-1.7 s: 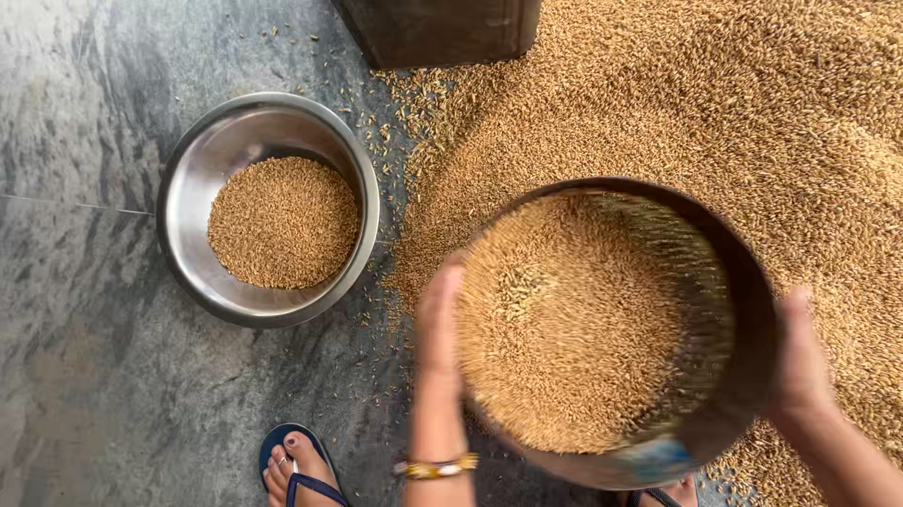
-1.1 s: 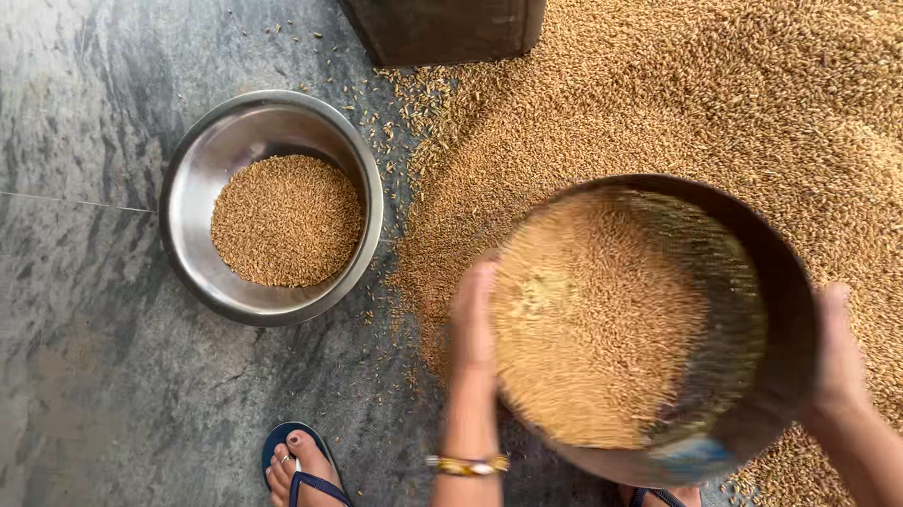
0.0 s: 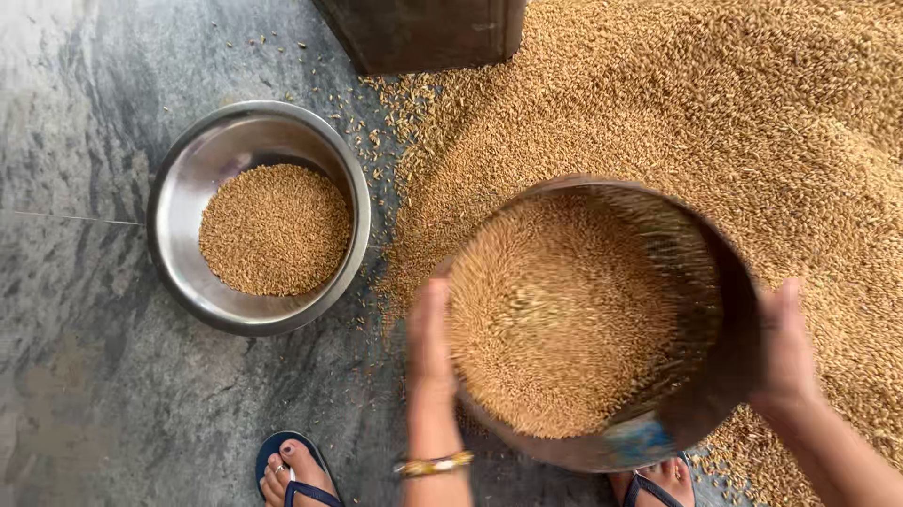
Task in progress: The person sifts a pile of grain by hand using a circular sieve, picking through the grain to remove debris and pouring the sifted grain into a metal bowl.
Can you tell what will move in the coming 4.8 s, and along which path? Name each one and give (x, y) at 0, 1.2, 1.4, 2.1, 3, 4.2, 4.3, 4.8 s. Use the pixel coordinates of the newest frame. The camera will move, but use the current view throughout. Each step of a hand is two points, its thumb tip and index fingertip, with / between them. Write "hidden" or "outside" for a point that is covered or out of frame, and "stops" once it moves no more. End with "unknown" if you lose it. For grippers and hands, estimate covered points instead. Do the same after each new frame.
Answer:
round metal sieve: (602, 324) (657, 322) (622, 319) (535, 324) (715, 326) (645, 316) (542, 319) (670, 302)
left hand: (438, 282)/(449, 260) (497, 265)/(508, 254) (467, 268)/(477, 259) (380, 279)/(414, 277) (531, 265)/(534, 250) (487, 267)/(498, 254) (399, 275)/(416, 272) (500, 262)/(509, 253)
right hand: (791, 278)/(720, 290) (815, 278)/(769, 272) (784, 262)/(725, 261) (696, 262)/(639, 250) (873, 282)/(804, 275) (819, 270)/(749, 258) (722, 265)/(671, 263) (863, 240)/(805, 240)

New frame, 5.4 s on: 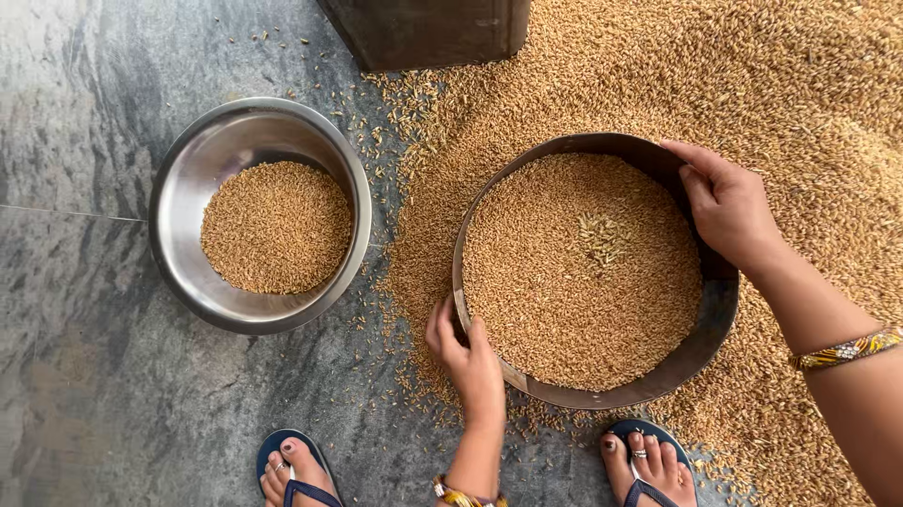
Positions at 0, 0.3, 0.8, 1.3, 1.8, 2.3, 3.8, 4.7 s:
round metal sieve: (595, 270) (590, 271) (590, 271) (590, 271) (590, 271) (590, 271) (586, 282) (566, 267)
handful of pale chaff and grain: (601, 239) (601, 239) (601, 239) (608, 227) (604, 245) (487, 323) hidden hidden
left hand: (470, 319)/(442, 300) (477, 319)/(436, 285) (547, 208)/(565, 177) (573, 198)/(586, 166) (574, 231)/(593, 198) (436, 301)/(462, 270) (468, 308)/(439, 273) (468, 301)/(444, 265)
right hand: (677, 170)/(661, 144) (672, 159)/(660, 137) (664, 162)/(620, 164) (649, 172)/(608, 173) (643, 211)/(602, 208) (500, 273)/(479, 291) (617, 350)/(647, 366) (620, 307)/(617, 298)

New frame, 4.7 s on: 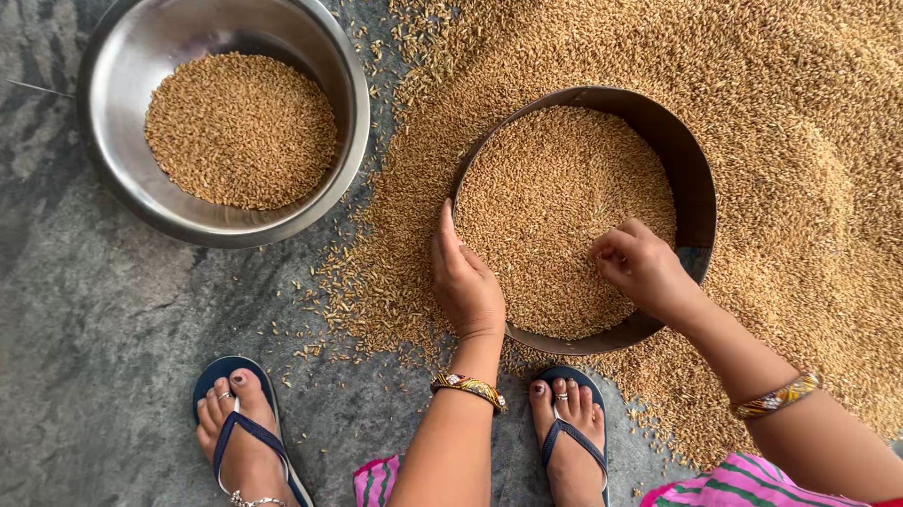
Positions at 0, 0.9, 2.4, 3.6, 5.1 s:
round metal sieve: (581, 220) (587, 223) (593, 223) (593, 222) (604, 229)
left hand: (458, 241)/(441, 199) (461, 243)/(444, 199) (465, 243)/(450, 201) (458, 230)/(450, 199) (461, 217)/(456, 208)
right hand: (599, 265)/(598, 256) (612, 256)/(616, 249) (550, 254)/(550, 244) (652, 307)/(625, 296) (584, 274)/(584, 265)

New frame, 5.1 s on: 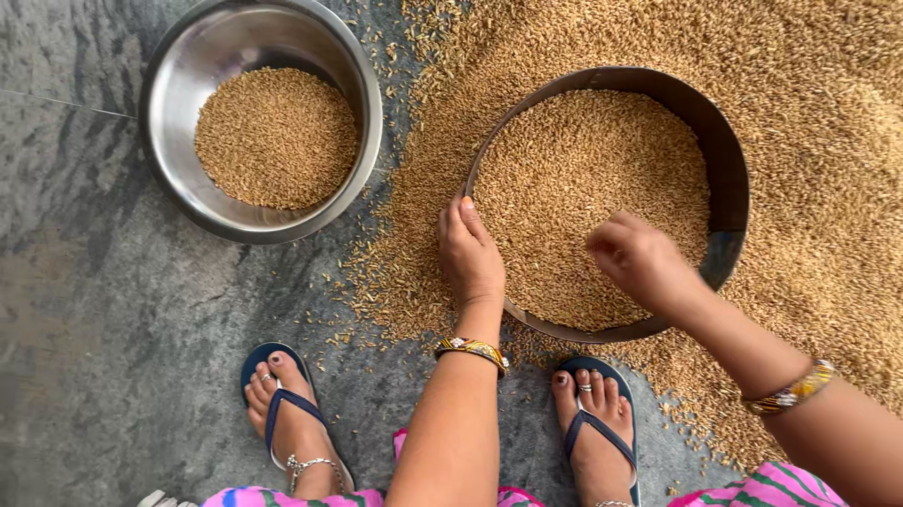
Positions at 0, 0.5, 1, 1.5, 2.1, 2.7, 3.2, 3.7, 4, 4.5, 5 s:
right hand: (593, 252)/(593, 244) (525, 267)/(521, 254) (525, 270)/(523, 255) (547, 280)/(550, 267) (572, 243)/(545, 233) (635, 302)/(598, 276) (706, 223)/(711, 216) (669, 254)/(668, 246) (642, 272)/(637, 263) (614, 296)/(609, 286) (558, 298)/(555, 290)

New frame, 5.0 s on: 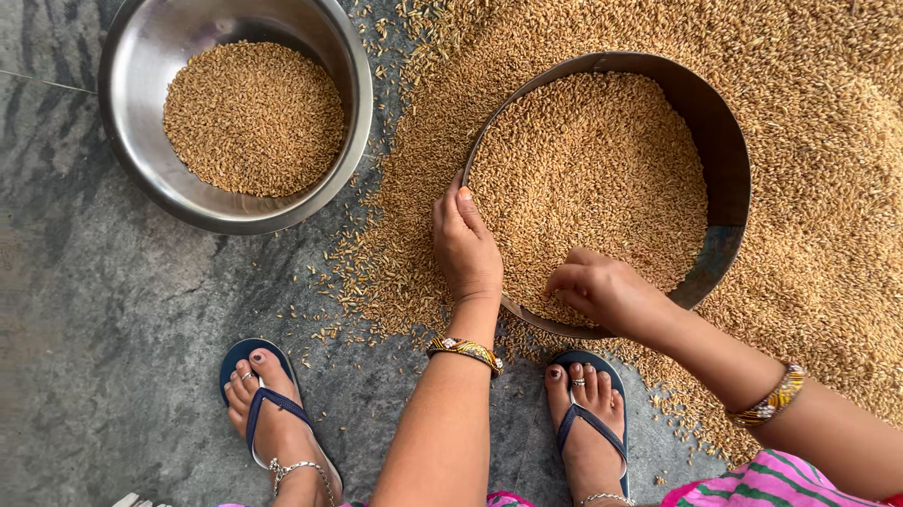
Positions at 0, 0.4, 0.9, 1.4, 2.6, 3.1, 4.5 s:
right hand: (559, 294)/(556, 286) (556, 299)/(553, 294) (546, 329)/(552, 318) (574, 297)/(543, 285) (641, 185)/(627, 159) (668, 114)/(661, 95) (623, 127)/(593, 96)

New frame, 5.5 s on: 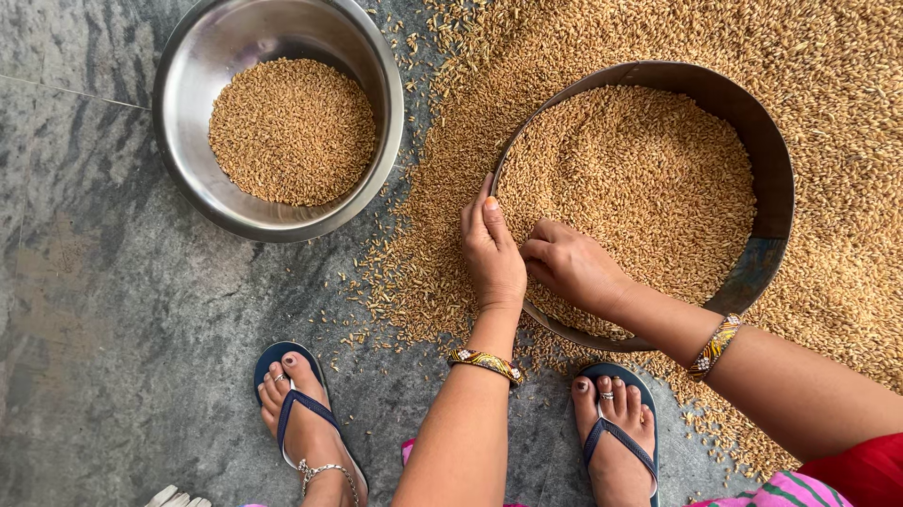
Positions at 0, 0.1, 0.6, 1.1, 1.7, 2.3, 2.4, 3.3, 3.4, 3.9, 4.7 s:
right hand: (529, 267)/(527, 255) (529, 267)/(526, 255) (533, 265)/(531, 252) (531, 258)/(536, 247) (548, 285)/(541, 276) (542, 287)/(541, 278) (541, 288)/(539, 277) (529, 267)/(528, 257) (529, 267)/(526, 256) (525, 268)/(528, 257) (640, 224)/(629, 222)

